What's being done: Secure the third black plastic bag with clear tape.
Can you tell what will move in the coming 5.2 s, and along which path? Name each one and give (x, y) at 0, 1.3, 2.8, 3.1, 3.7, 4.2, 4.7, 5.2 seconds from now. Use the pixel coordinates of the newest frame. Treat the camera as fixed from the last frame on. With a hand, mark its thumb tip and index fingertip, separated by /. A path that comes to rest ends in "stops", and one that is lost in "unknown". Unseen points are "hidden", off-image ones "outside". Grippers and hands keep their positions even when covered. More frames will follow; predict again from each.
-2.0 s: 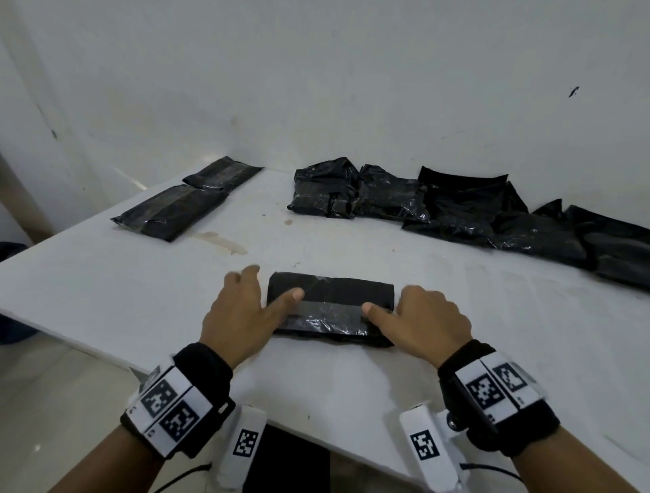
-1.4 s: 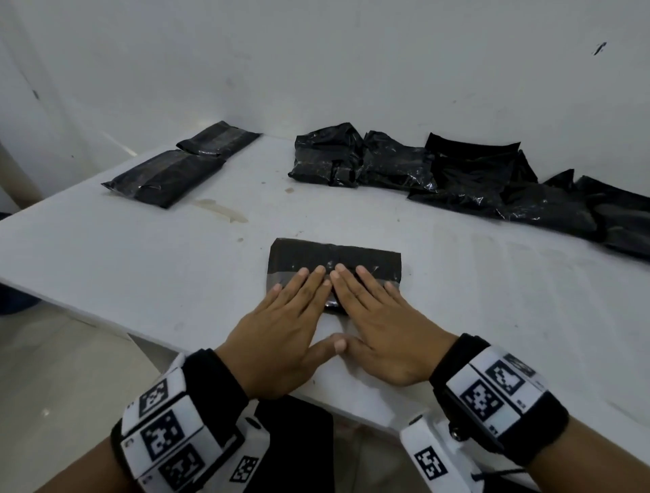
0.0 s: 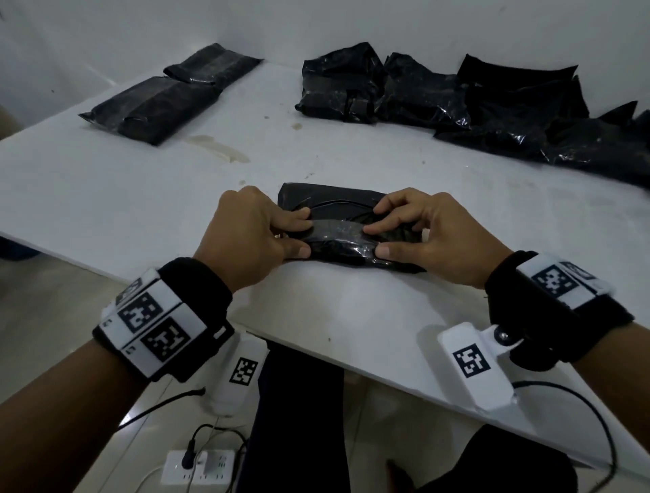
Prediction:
left hand: (307, 251)/(305, 220) (326, 257)/(332, 208) (317, 198)/(267, 237) (328, 223)/(269, 243) (306, 223)/(286, 240) (334, 211)/(289, 224) (303, 214)/(278, 238) (350, 232)/(295, 233)
right hand: (377, 252)/(367, 231) (386, 256)/(371, 232) (377, 224)/(410, 225) (358, 238)/(406, 221) (372, 231)/(404, 223) (351, 219)/(401, 209) (378, 225)/(406, 215) (350, 243)/(400, 220)

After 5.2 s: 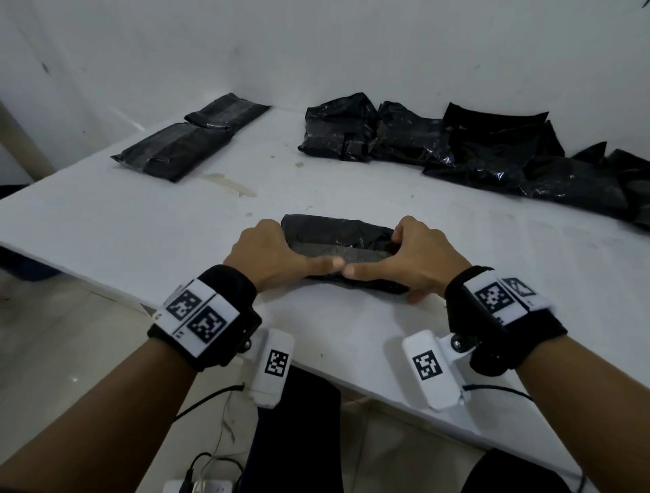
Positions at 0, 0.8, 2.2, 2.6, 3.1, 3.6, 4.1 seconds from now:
folded black plastic bag with clear tape: (340, 251) (342, 253) (362, 160) (356, 168) (361, 194) (343, 235) (334, 255)
left hand: (342, 259)/(293, 260) (308, 280)/(290, 268) (330, 101)/(352, 112) (292, 158)/(314, 137) (307, 170)/(313, 170) (306, 234)/(300, 216) (303, 249)/(278, 236)
right hand: (341, 268)/(388, 249) (374, 286)/(391, 250) (410, 211)/(402, 233) (411, 185)/(386, 188) (394, 191)/(397, 190) (356, 236)/(375, 224) (361, 251)/(390, 241)

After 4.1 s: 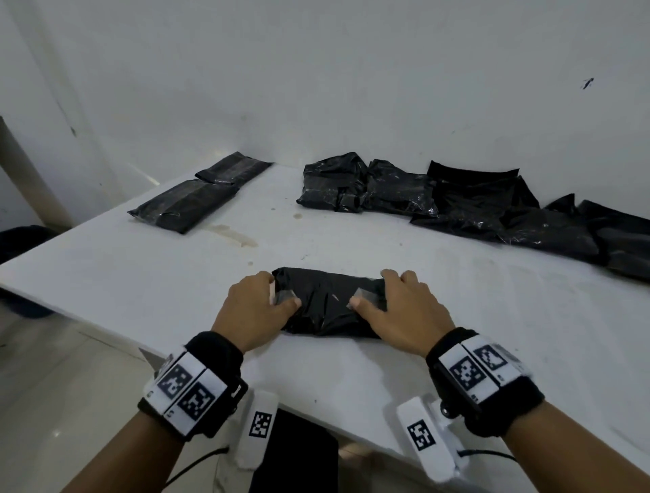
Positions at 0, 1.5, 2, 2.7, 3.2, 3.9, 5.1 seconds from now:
folded black plastic bag with clear tape: (328, 302) (327, 302) (327, 301) (325, 300) (330, 295) (326, 225) (286, 235)
left hand: (299, 296)/(277, 284) (334, 343)/(298, 288) (332, 343)/(300, 289) (301, 320)/(301, 290) (376, 329)/(381, 284) (286, 189)/(303, 183) (262, 233)/(261, 223)
right hand: (352, 298)/(380, 288) (354, 342)/(333, 311) (342, 342)/(344, 292) (348, 325)/(340, 294) (412, 278)/(405, 253) (382, 239)/(346, 277) (325, 232)/(324, 232)

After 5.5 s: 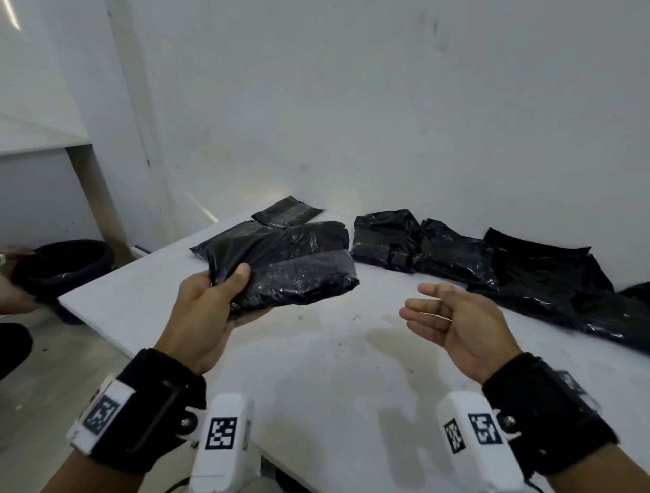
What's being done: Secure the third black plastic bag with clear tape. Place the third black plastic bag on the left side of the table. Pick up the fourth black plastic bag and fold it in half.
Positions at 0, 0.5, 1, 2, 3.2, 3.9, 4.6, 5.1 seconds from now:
folded black plastic bag with clear tape: (287, 266) (309, 247) (306, 231) (335, 221) hidden hidden hidden (396, 247)
crinkled black plastic bag: (386, 240) (386, 240) (386, 240) (386, 240) (387, 230) (385, 225) (478, 307) (504, 335)
left hand: (246, 265)/(258, 261) (277, 245)/(290, 247) (298, 242)/(299, 249) (322, 223)/(308, 237) (374, 228)/(375, 216) (365, 225)/(366, 205) (434, 241)/(442, 244) (449, 264)/(459, 260)
right hand: (439, 284)/(415, 288) (350, 247)/(342, 253) (345, 220)/(339, 226) (384, 240)/(387, 234) (411, 229)/(419, 236) (431, 214)/(430, 216) (575, 268)/(557, 259) outside

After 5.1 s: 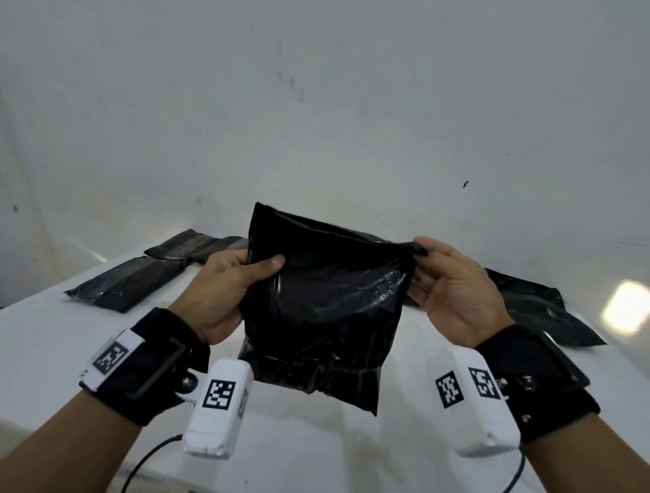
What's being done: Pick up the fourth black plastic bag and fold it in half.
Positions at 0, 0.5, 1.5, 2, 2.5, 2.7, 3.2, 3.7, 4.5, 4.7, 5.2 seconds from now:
crinkled black plastic bag: (325, 307) (313, 311) (302, 340) (302, 340) (300, 336) (300, 337) (294, 336) (296, 334) (300, 337) stops
left hand: (280, 260)/(294, 258) (273, 267)/(286, 265) (244, 281)/(253, 276) (239, 271)/(246, 270) (237, 263)/(237, 258) (236, 263)/(235, 254) (236, 261)/(235, 257) (232, 284)/(234, 260) (274, 339)/(278, 315) (282, 354)/(283, 320) (275, 346)/(275, 326)
right hand: (414, 255)/(414, 241) (385, 260)/(375, 258) (363, 302)/(361, 295) (366, 291)/(364, 279) (367, 282)/(373, 274) (372, 280)/(376, 276) (340, 319)/(339, 297) (336, 323)/(330, 323) (328, 346)/(328, 330) (325, 342)/(328, 329) (332, 337)/(328, 337)

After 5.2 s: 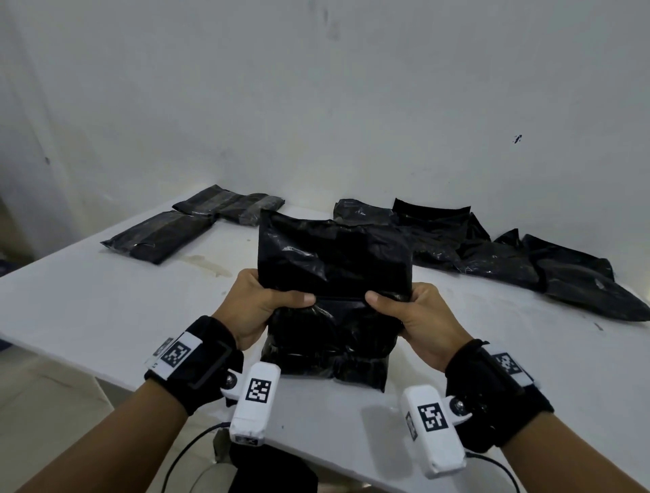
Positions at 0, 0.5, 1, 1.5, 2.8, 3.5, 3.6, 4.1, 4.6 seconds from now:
crinkled black plastic bag: (333, 299) (327, 303) (340, 312) (337, 315) (333, 340) (319, 339) (319, 339) (310, 345) (312, 355)
left hand: (311, 302)/(309, 283) (305, 302)/(304, 286) (308, 314)/(313, 301) (290, 300)/(303, 292) (283, 311)/(292, 307) (248, 322)/(253, 319) (248, 322)/(254, 319) (243, 318)/(262, 322) (235, 312)/(253, 313)
right hand: (369, 297)/(364, 297) (375, 306)/(362, 300) (387, 311)/(377, 310) (393, 310)/(375, 305) (399, 327)/(397, 326) (386, 329)/(395, 324) (384, 328)/(393, 325) (379, 327)/(372, 334) (392, 330)/(370, 331)

